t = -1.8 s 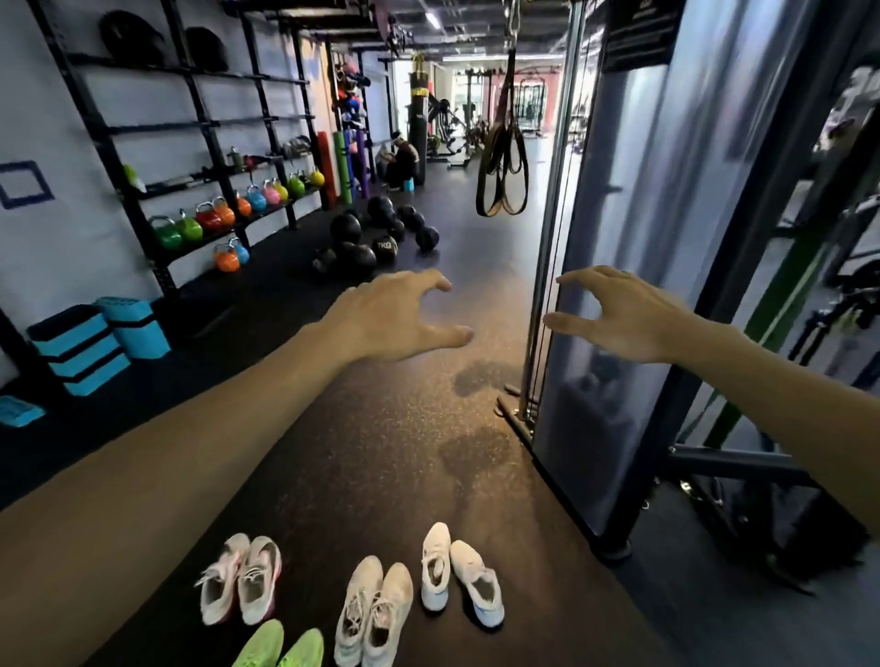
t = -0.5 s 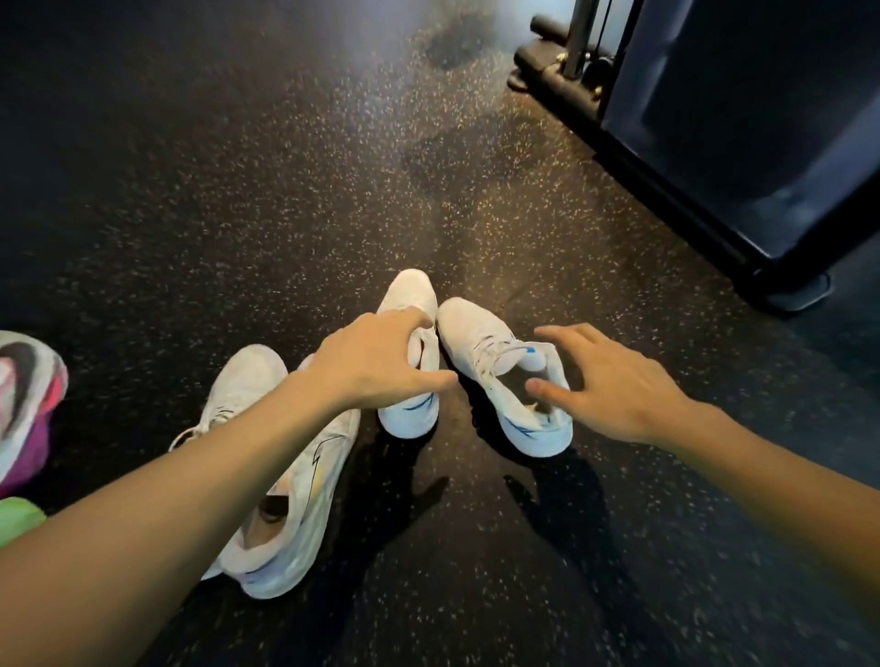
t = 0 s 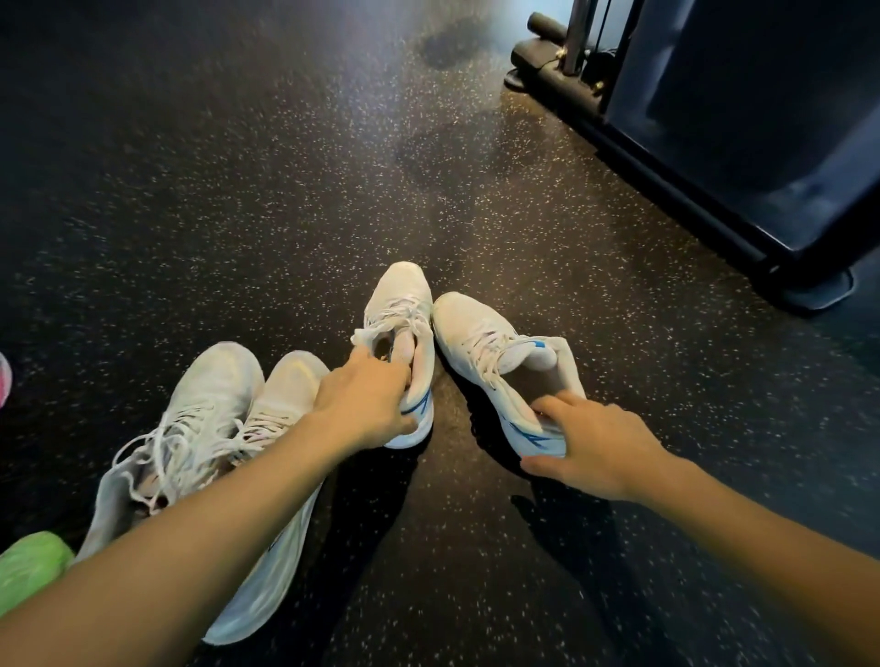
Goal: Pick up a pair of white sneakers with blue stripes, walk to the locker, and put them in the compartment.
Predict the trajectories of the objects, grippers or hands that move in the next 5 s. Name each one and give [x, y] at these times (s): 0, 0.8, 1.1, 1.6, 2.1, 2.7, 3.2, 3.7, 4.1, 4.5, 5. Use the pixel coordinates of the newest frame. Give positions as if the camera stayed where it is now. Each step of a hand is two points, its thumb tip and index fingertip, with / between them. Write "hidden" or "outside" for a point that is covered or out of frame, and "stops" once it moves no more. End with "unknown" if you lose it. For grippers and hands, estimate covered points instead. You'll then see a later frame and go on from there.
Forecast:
white sneaker with blue stripes: [400, 337] outside hidden hidden hidden hidden hidden hidden hidden hidden hidden
white sneaker with blue stripes: [506, 369] outside hidden hidden hidden hidden hidden hidden hidden hidden hidden
left hand: [415, 421]/[405, 378] [410, 200]/[389, 153] unknown
right hand: [521, 458]/[530, 417] [665, 203]/[725, 177] unknown

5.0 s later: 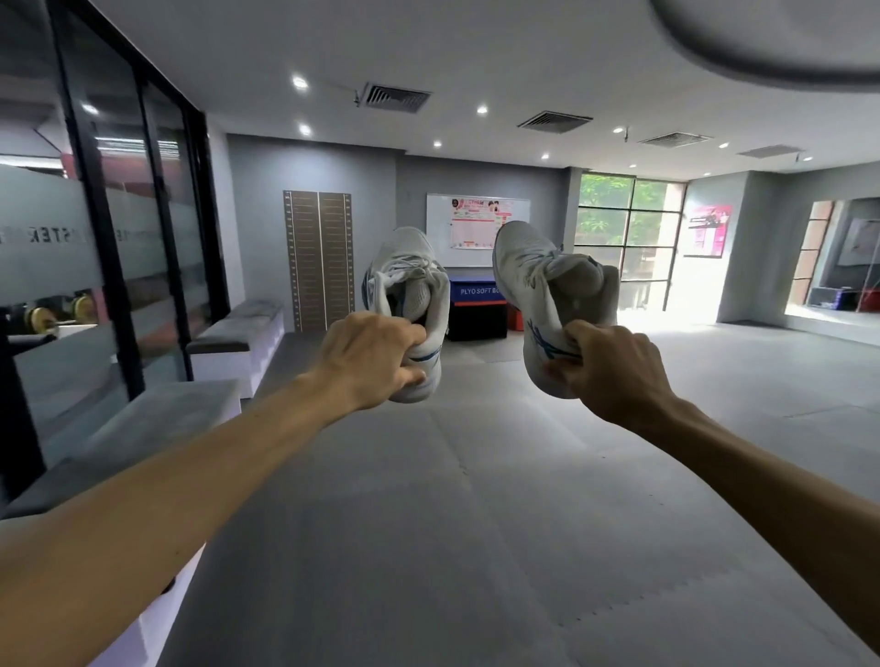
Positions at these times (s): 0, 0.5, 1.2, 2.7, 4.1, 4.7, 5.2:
white sneaker with blue stripes: [408, 300] [439, 263] [381, 262] [120, 386] [194, 643] outside outside
white sneaker with blue stripes: [554, 297] [517, 269] [430, 262] [137, 369] [189, 617] outside outside
left hand: [429, 370]/[406, 352] [445, 307]/[431, 296] [379, 290]/[372, 285] [145, 417]/[146, 407] [216, 655]/[211, 659] outside outside
right hand: [550, 354]/[572, 349] [514, 303]/[526, 299] [426, 284]/[433, 281] [163, 396]/[172, 385] [213, 630]/[220, 615] outside outside

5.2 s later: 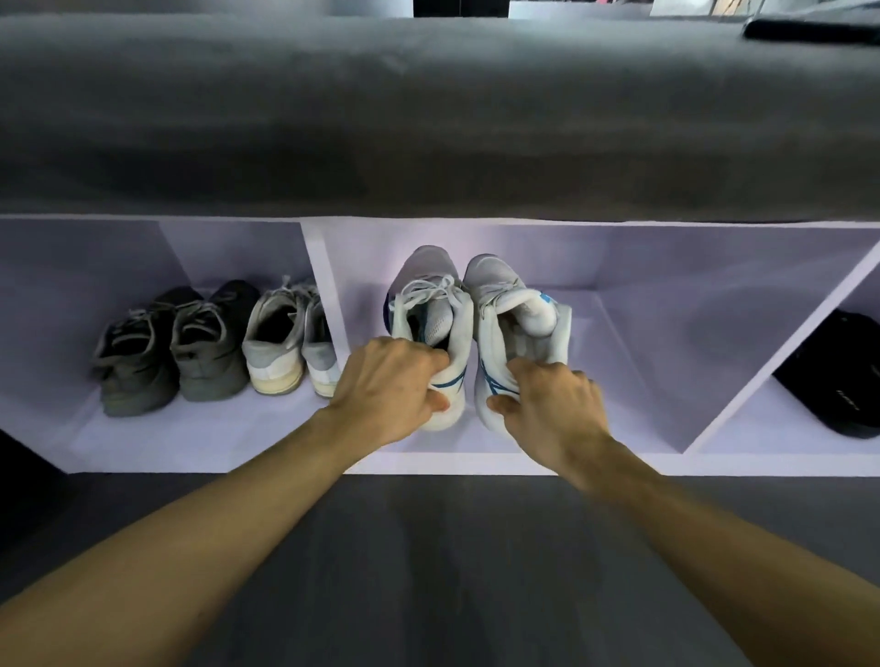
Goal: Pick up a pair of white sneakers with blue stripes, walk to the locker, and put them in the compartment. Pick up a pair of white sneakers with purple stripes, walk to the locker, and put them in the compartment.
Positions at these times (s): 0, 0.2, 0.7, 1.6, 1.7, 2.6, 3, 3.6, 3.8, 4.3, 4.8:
white sneaker with blue stripes: [429, 323] [431, 320] [422, 332] [427, 299] [427, 299] hidden hidden hidden hidden hidden hidden
white sneaker with blue stripes: [517, 331] [505, 319] [480, 334] [481, 323] [481, 323] hidden hidden hidden hidden hidden hidden
left hand: [449, 396]/[428, 377] [444, 383]/[432, 365] [434, 377]/[432, 363] [482, 368]/[458, 328] [496, 352]/[466, 306] unknown
right hand: [496, 386]/[512, 380] [482, 363]/[496, 349] [456, 370]/[468, 349] [480, 359]/[495, 326] [490, 346]/[505, 304] unknown

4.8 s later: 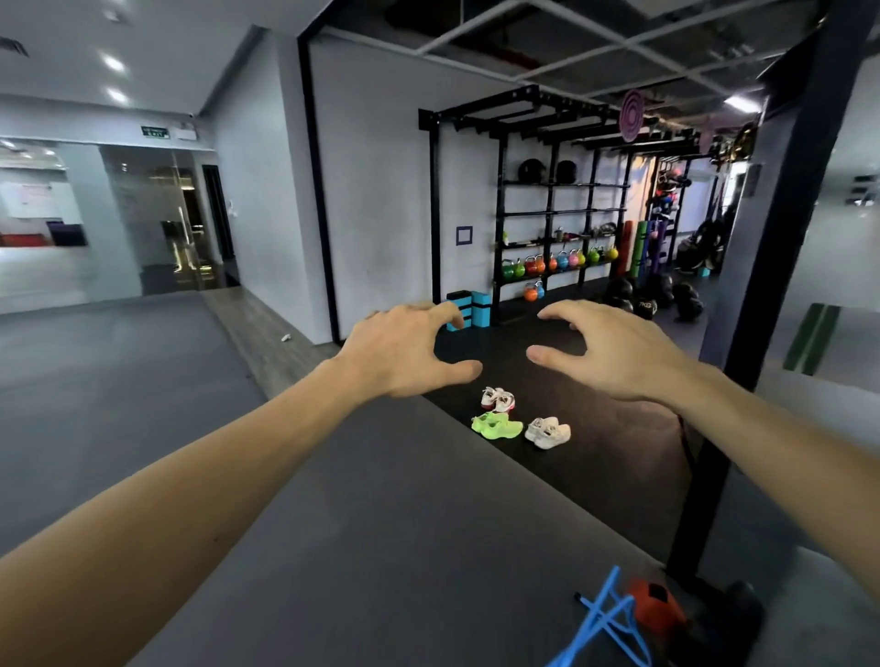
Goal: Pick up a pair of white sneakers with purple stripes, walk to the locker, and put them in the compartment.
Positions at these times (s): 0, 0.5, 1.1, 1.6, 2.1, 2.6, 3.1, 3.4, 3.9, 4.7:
left hand: [482, 357]/[465, 319] [457, 272]/[449, 252] [483, 250]/[482, 238] [525, 236]/[524, 227] [550, 236]/[552, 229] [568, 262]/[570, 256] [567, 321]/[569, 317] [555, 365]/[557, 362] [540, 414]/[542, 413] [532, 427]/[531, 419]
right hand: [526, 344]/[535, 304] [470, 272]/[480, 253] [500, 249]/[510, 238] [535, 234]/[544, 227] [561, 237]/[570, 232] [578, 265]/[585, 259] [570, 324]/[579, 321] [561, 364]/[569, 361] [542, 415]/[548, 414] [539, 432]/[541, 431]

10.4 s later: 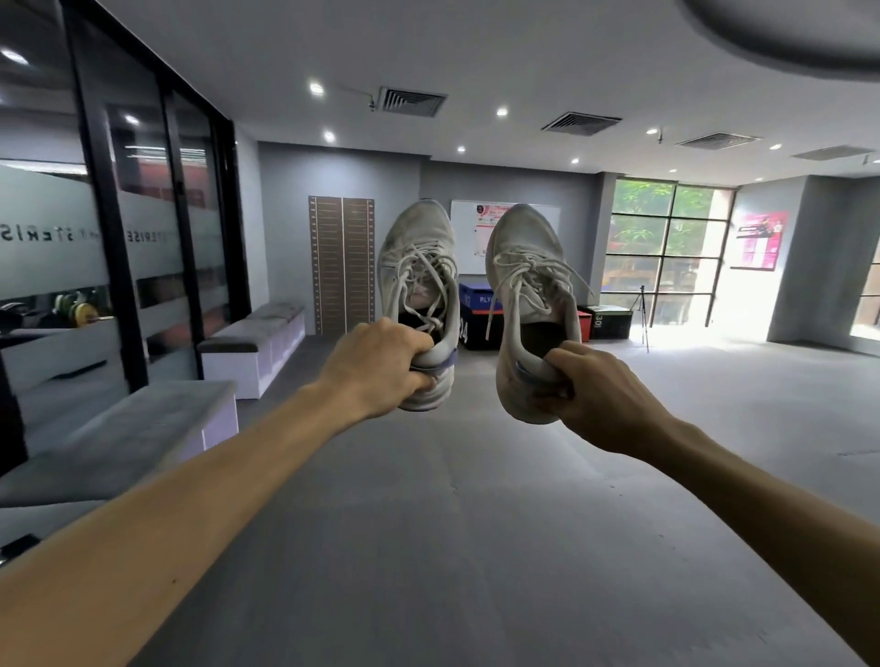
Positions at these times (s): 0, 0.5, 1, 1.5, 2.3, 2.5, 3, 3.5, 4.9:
white sneaker with purple stripes: [418, 294] [403, 263] [366, 255] [285, 255] [201, 261] [182, 269] [91, 271] [34, 288] [117, 615]
white sneaker with purple stripes: [532, 304] [467, 269] [415, 258] [327, 258] [224, 260] [200, 268] [113, 274] [68, 284] [126, 592]
left hand: [434, 376]/[408, 368] [411, 312]/[399, 304] [373, 292]/[365, 288] [295, 289]/[288, 284] [215, 297]/[216, 295] [195, 305]/[201, 299] [107, 311]/[112, 305] [55, 329]/[61, 323] [147, 623]/[141, 633]
right hand: [534, 393]/[542, 383] [468, 320]/[477, 312] [417, 296]/[425, 290] [334, 292]/[343, 285] [235, 299]/[247, 288] [214, 306]/[223, 296] [132, 314]/[138, 306] [87, 326]/[103, 315] [160, 612]/[165, 599]

